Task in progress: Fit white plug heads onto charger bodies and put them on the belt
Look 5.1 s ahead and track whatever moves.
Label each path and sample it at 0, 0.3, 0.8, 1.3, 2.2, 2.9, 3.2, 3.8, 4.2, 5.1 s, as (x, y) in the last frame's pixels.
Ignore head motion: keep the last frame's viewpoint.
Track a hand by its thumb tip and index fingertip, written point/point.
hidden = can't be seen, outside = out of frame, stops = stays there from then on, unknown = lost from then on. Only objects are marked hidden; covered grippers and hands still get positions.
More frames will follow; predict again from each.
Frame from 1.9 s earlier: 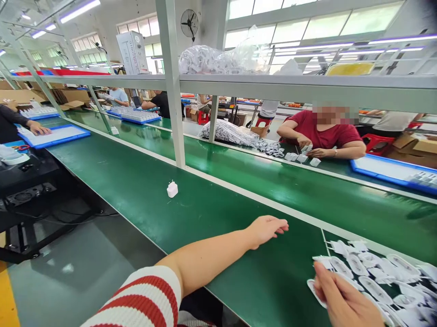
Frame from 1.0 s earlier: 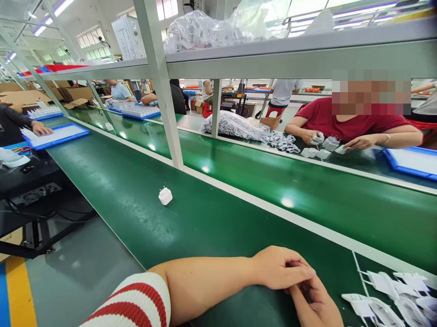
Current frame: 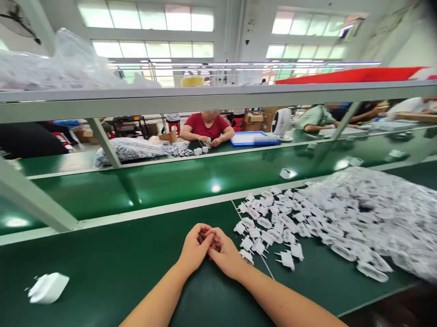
white charger body: (287, 174) (287, 174) (287, 174) (287, 174) (287, 174) (287, 174) (287, 174) (287, 174) (287, 174) (276, 208)
left hand: (214, 233)/(213, 232) (214, 232)/(212, 231) (214, 232)/(214, 233) (214, 233)/(214, 234) (214, 232)/(216, 233) (214, 233)/(216, 234) (214, 233)/(216, 234) (216, 234)/(216, 234) (206, 220)/(202, 218) (215, 194)/(219, 199)
right hand: (204, 245)/(205, 239) (204, 246)/(207, 238) (206, 248)/(207, 239) (206, 248)/(207, 239) (205, 248)/(205, 238) (207, 248)/(205, 238) (207, 248)/(205, 238) (207, 247)/(204, 238) (222, 234)/(219, 218) (243, 201)/(235, 208)

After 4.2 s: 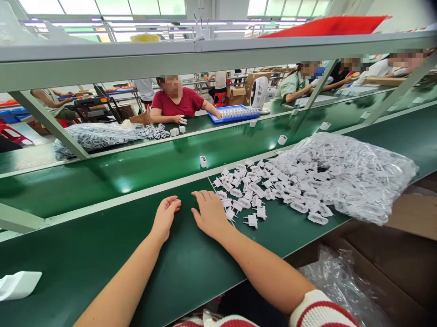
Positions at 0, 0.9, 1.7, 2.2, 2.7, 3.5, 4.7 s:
white charger body: (203, 162) (196, 177) (165, 216) (170, 219) (170, 220) (171, 225) (170, 229)
white two-pin plug head: hidden (211, 192) (189, 204) (194, 200) (184, 206) (178, 216) (170, 226)
left hand: (179, 199)/(177, 197) (186, 173)/(192, 177) (181, 223)/(182, 213) (183, 225)/(184, 214) (183, 227)/(183, 215) (188, 228)/(188, 218) (187, 228)/(187, 222)
right hand: (194, 209)/(192, 195) (212, 176)/(206, 184) (189, 205)/(189, 200) (190, 202)/(196, 196) (189, 200)/(186, 197) (177, 217)/(182, 212) (181, 223)/(176, 223)

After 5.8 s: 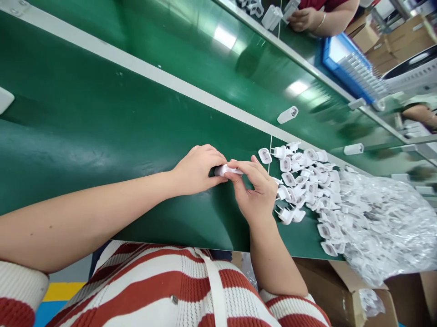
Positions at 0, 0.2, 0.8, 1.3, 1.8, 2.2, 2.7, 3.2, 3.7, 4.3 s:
white charger body: (221, 172) (220, 172) (241, 186) (242, 190) (276, 187) (230, 52) (223, 43) stops
white two-pin plug head: (227, 169) (229, 168) (266, 199) (265, 203) (284, 177) (229, 38) (220, 16) stops
white charger body: (287, 114) (287, 114) (287, 114) (287, 114) (287, 114) (287, 114) (264, 83) (242, 178) (229, 177) (224, 176)
white two-pin plug head: hidden hidden hidden hidden (265, 165) (286, 161) (300, 183) (269, 181) (240, 176) (235, 176)
left hand: (229, 178)/(229, 172) (229, 178)/(230, 171) (231, 180)/(230, 170) (230, 181)/(228, 170) (232, 165)/(227, 147) (202, 66)/(196, 49) (240, 91)/(235, 78) (228, 178)/(227, 162) (230, 180)/(228, 168) (230, 179)/(225, 172)
right hand: (230, 170)/(227, 167) (231, 170)/(226, 167) (232, 171)/(226, 164) (244, 170)/(260, 140) (257, 163)/(257, 152) (276, 155)/(269, 151) (322, 155)/(262, 158) (244, 186)/(254, 164) (232, 172)/(233, 161) (232, 169)/(232, 168)

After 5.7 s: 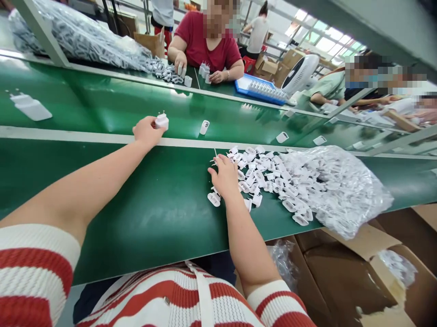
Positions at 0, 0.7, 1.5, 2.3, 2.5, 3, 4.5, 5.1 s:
white charger body: (162, 124) (16, 99) stops
white two-pin plug head: (161, 117) (2, 88) stops
white charger body: (204, 127) (197, 124) (177, 183) (172, 186) (170, 187) (169, 187) (175, 182) (143, 108)
white two-pin plug head: hidden (224, 162) (186, 176) (163, 185) (162, 186) (156, 186) (176, 176) (140, 102)
left hand: (168, 129)/(162, 125) (198, 130)/(194, 129) (183, 189)/(184, 183) (183, 189)/(183, 185) (184, 189)/(184, 184) (183, 189)/(183, 185) (183, 184)/(181, 177) (150, 116)/(136, 103)
right hand: (211, 169)/(212, 159) (216, 169)/(215, 156) (198, 167)/(196, 168) (183, 181)/(176, 176) (182, 182)/(175, 178) (181, 181)/(174, 178) (187, 176)/(190, 156) (223, 168)/(220, 160)

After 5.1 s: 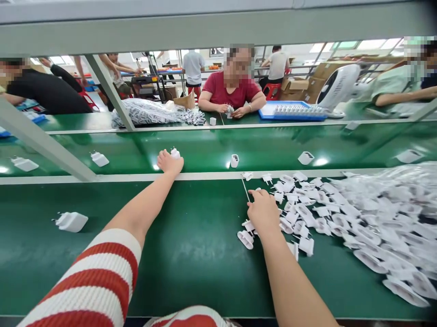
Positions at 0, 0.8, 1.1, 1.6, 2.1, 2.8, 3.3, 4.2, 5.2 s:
white charger body: (175, 156) (161, 162) stops
white two-pin plug head: (174, 152) (159, 156) stops
white charger body: (234, 161) (206, 178) (198, 214) (198, 216) (193, 221) (190, 223) (184, 225) (188, 231) (177, 173)
white two-pin plug head: hidden (249, 209) (235, 210) (183, 219) (164, 227) (157, 230) (147, 233) (179, 237) (178, 169)
left hand: (182, 158)/(172, 150) (211, 179)/(210, 172) (200, 217)/(201, 202) (206, 224)/(206, 215) (207, 225)/(206, 219) (207, 226)/(207, 219) (207, 225)/(207, 220) (208, 226)/(204, 221) (191, 172)/(190, 170)
right hand: (253, 202)/(249, 193) (238, 205)/(237, 200) (239, 189)/(231, 194) (213, 211)/(214, 206) (203, 216)/(200, 215) (203, 216)/(200, 216) (203, 215)/(198, 217) (203, 215)/(199, 213) unknown

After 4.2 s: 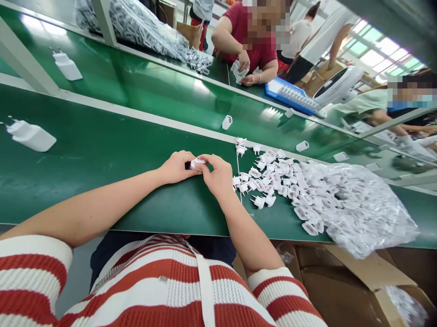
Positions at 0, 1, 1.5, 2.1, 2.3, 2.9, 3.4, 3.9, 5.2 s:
white charger body: (195, 165) (186, 107) (168, 89) (168, 89) (168, 89) (168, 89) hidden hidden hidden
white two-pin plug head: (199, 162) (190, 102) (167, 80) (167, 80) (167, 80) hidden hidden hidden hidden
white charger body: (227, 122) (227, 122) (203, 107) (201, 158) (190, 168) (189, 168) (187, 169) (186, 170) (196, 128)
white two-pin plug head: hidden hidden (229, 149) (220, 150) (210, 159) (198, 162) (190, 165) (188, 166) (193, 126)
left hand: (203, 171)/(197, 168) (192, 119)/(189, 117) (199, 107)/(193, 88) (200, 166)/(204, 150) (194, 179)/(193, 157) (194, 175)/(193, 169) (193, 175)/(194, 170) (192, 175)/(194, 171) (195, 138)/(192, 131)

